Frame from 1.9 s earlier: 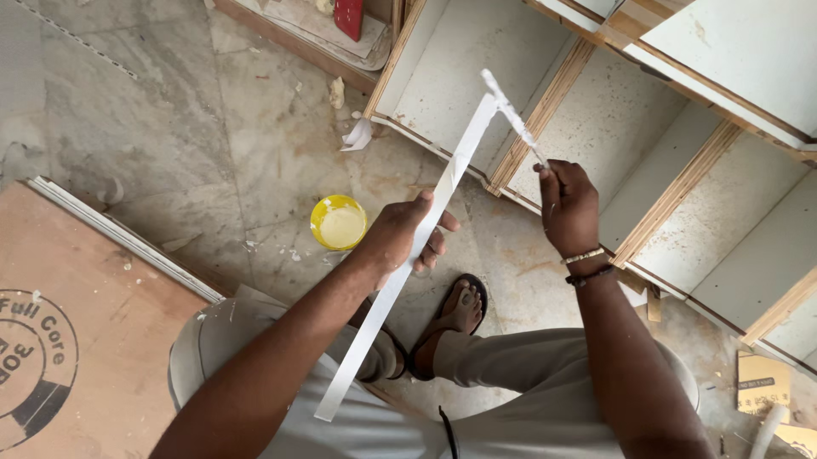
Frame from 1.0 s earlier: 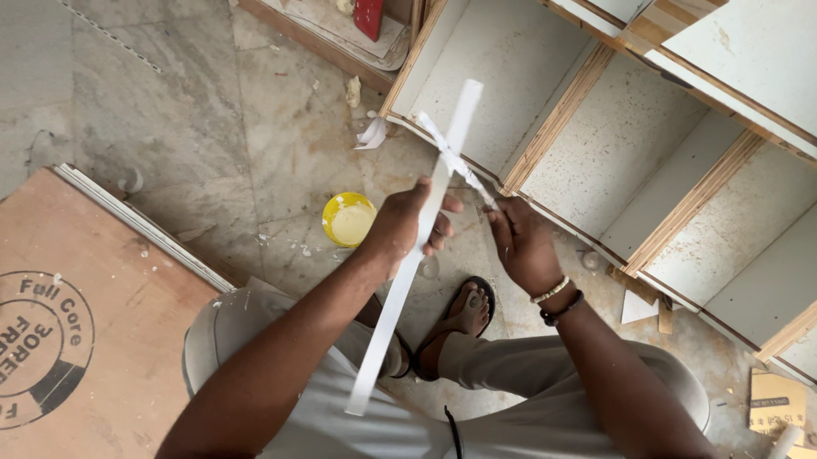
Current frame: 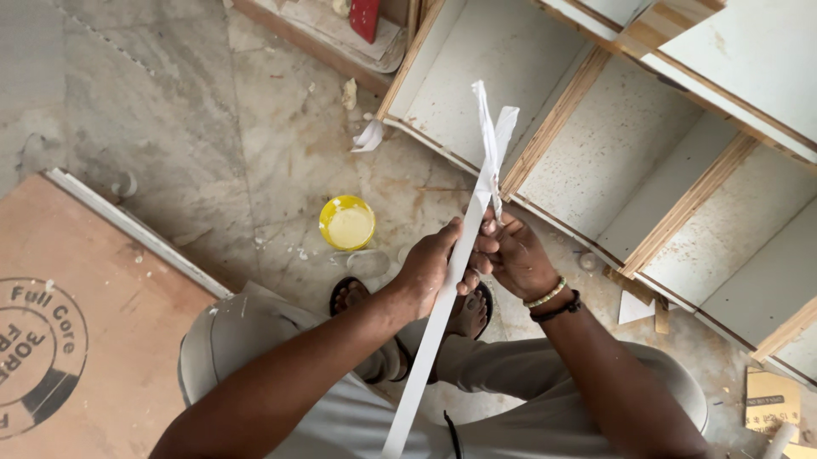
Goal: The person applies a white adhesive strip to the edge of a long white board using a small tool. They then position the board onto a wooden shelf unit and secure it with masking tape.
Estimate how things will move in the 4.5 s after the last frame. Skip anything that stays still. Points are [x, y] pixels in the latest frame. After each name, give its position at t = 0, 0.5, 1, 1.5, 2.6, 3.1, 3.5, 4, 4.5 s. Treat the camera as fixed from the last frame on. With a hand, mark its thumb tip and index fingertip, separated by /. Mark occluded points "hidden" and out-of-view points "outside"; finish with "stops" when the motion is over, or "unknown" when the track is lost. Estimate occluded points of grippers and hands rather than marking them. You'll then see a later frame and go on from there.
long white edge strip: [453, 278] [471, 250] [441, 221] [452, 209] [419, 179] [442, 229] [434, 225] [440, 230] [445, 225]
thin glue-coated spreader tool: [490, 150] [518, 129] [468, 165] [534, 125] [482, 164] [468, 164] [446, 174] [443, 172] [426, 179]
left hand: [449, 220]/[484, 233] [485, 253]/[489, 263] [459, 220]/[459, 227] [460, 229]/[467, 227] [423, 200]/[434, 187] [451, 226]/[463, 212] [442, 222]/[457, 208] [450, 233]/[459, 211] [455, 238]/[467, 220]
right hand: [484, 232]/[483, 227] [508, 194]/[503, 203] [500, 222]/[497, 193] [568, 191]/[560, 160] [539, 226]/[521, 197] [520, 219]/[503, 199] [484, 232]/[479, 208] [496, 220]/[484, 202] [485, 227]/[477, 207]

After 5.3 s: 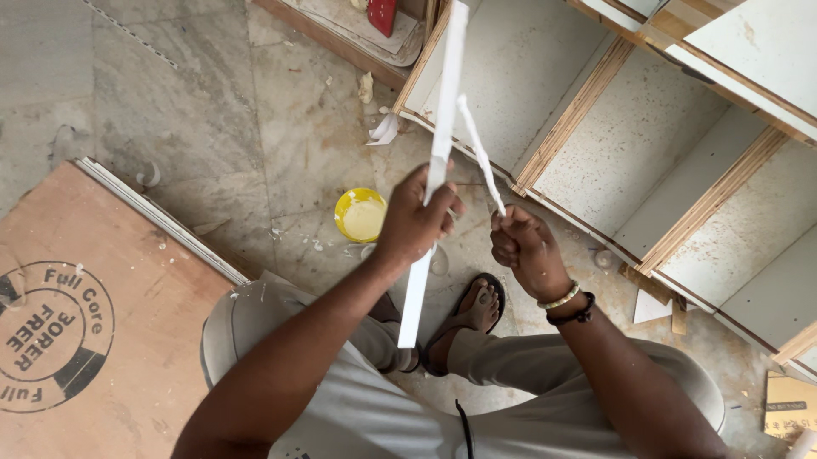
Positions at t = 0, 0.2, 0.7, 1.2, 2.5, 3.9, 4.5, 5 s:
long white edge strip: [435, 176] [471, 210] [487, 203] [492, 185] [348, 117] [331, 102] [336, 103] [367, 109]
thin glue-coated spreader tool: [483, 157] [488, 153] [496, 150] [524, 127] hidden [418, 216] [423, 216] [483, 146]
left hand: [451, 189]/[452, 169] [486, 210]/[488, 185] [512, 257]/[487, 195] [491, 236]/[486, 191] [372, 118]/[355, 96] [359, 109]/[341, 93] [361, 108]/[346, 92] [396, 136]/[379, 113]
right hand: [505, 217]/[499, 230] [492, 221]/[487, 225] [499, 214]/[494, 218] [550, 189]/[547, 173] [389, 155]/[391, 154] [444, 239]/[440, 250] [450, 240]/[436, 247] [497, 194]/[477, 208]

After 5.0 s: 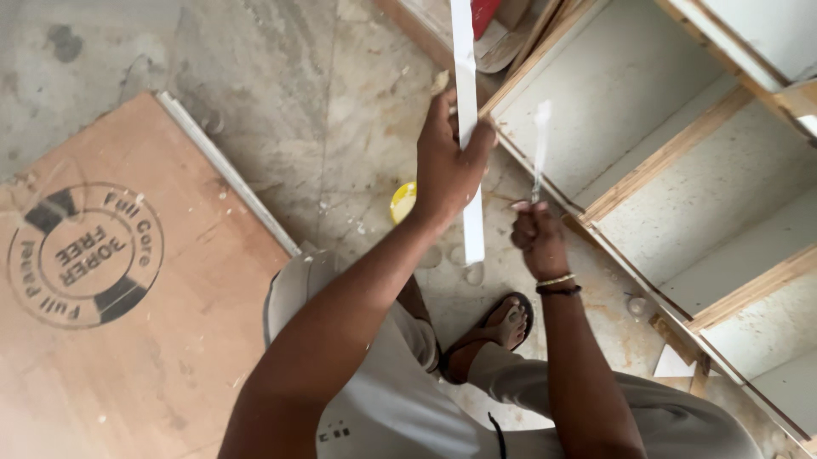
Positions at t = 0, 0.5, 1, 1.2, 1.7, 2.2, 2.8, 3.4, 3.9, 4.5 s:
long white edge strip: [466, 89] [530, 114] [500, 102] [499, 103] [504, 121] [556, 92] [627, 91] [525, 109] [493, 90] [527, 61]
thin glue-coated spreader tool: [540, 153] [547, 137] [526, 136] [529, 141] [549, 172] [581, 142] [623, 101] [561, 128] [553, 166] [551, 51]
left hand: [489, 123]/[475, 96] [527, 164]/[523, 122] [502, 150]/[498, 109] [503, 153]/[497, 114] [500, 138]/[505, 126] [536, 149]/[547, 118] [548, 155]/[561, 129] [534, 216]/[541, 182] [519, 185]/[514, 148] [530, 195]/[527, 162]
right hand: [542, 203]/[517, 212] [568, 189]/[538, 201] [556, 186]/[540, 197] [556, 190]/[548, 187] [572, 207]/[579, 203] unknown

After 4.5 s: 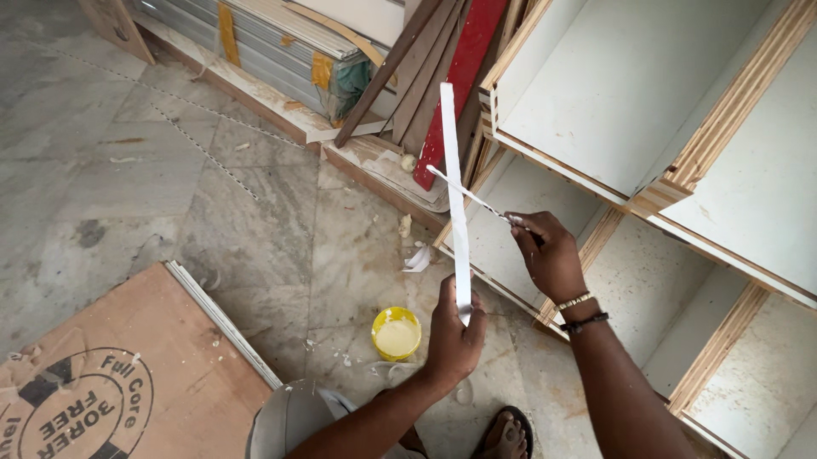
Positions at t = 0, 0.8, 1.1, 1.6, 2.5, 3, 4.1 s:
long white edge strip: [456, 204] [455, 214] [467, 202] [452, 186] [440, 208] [453, 248] [425, 245]
thin glue-coated spreader tool: [472, 196] [502, 268] [488, 223] [464, 253] [471, 277] [464, 300] [480, 349]
left hand: [478, 302]/[471, 275] [473, 298]/[469, 272] [476, 304]/[476, 278] [464, 305]/[466, 273] [464, 309]/[462, 273] [438, 249]/[452, 257] [418, 244]/[433, 244]
right hand: [515, 233]/[512, 218] [537, 308]/[535, 292] [522, 269]/[520, 249] [489, 303]/[492, 283] [475, 338]/[477, 321] [473, 357]/[474, 338] [513, 396]/[509, 382]

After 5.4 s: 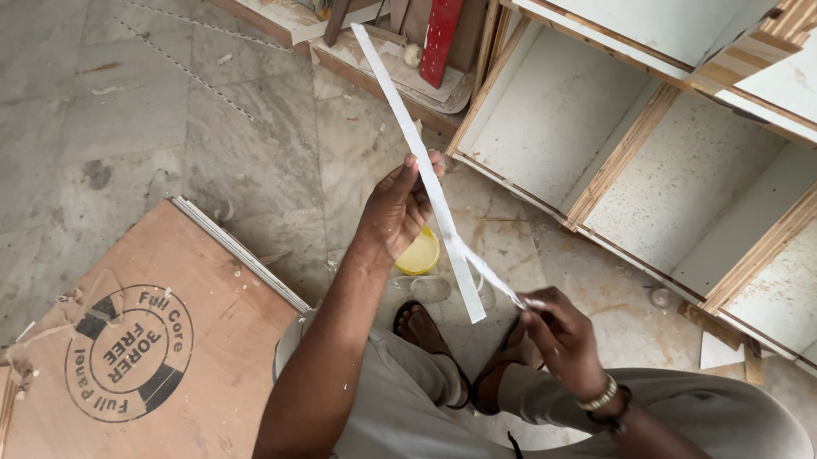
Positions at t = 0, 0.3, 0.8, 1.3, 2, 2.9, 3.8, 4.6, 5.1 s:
long white edge strip: [426, 173] [431, 170] [428, 176] [413, 170] [425, 172] [439, 170] [440, 171] [405, 161] [409, 170]
thin glue-coated spreader tool: [489, 274] [501, 242] [468, 261] [502, 297] [469, 271] [474, 237] [469, 234] [513, 311] [467, 270]
left hand: [411, 163]/[432, 159] [421, 171]/[442, 169] [414, 169]/[435, 169] [393, 157]/[413, 156] [413, 167]/[434, 166] [436, 186]/[453, 182] [436, 187]/[452, 184] [392, 162]/[413, 154] [396, 164]/[417, 159]
right hand: [526, 315]/[519, 299] [539, 284]/[532, 273] [516, 290]/[506, 275] [539, 326]/[531, 313] [515, 292]/[506, 280] [517, 280]/[508, 269] [508, 275]/[499, 268] [535, 326]/[530, 315] [508, 292]/[499, 276]

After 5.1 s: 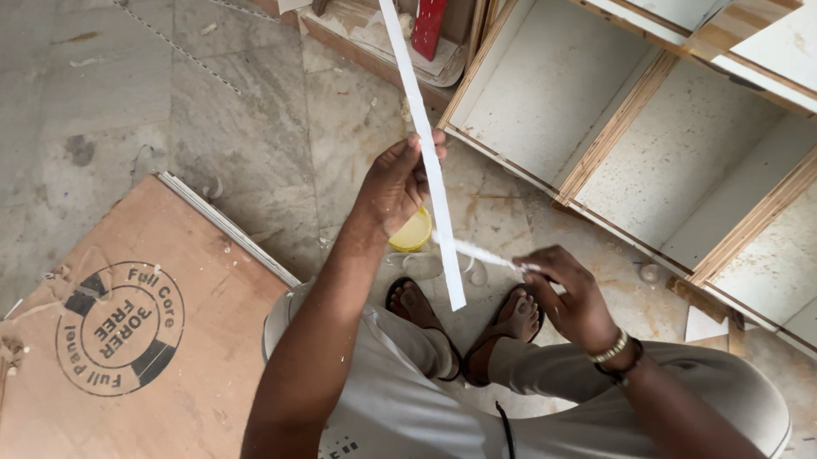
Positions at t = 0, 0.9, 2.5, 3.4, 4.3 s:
long white edge strip: [428, 148] [411, 141] [410, 130] hidden outside
thin glue-coated spreader tool: [483, 254] [496, 317] hidden hidden hidden
left hand: [415, 142]/[437, 137] [395, 135]/[418, 131] [407, 171]/[438, 162] [781, 456]/[757, 439] outside
right hand: [524, 279]/[516, 262] [528, 331]/[524, 316] [566, 298]/[555, 260] outside outside

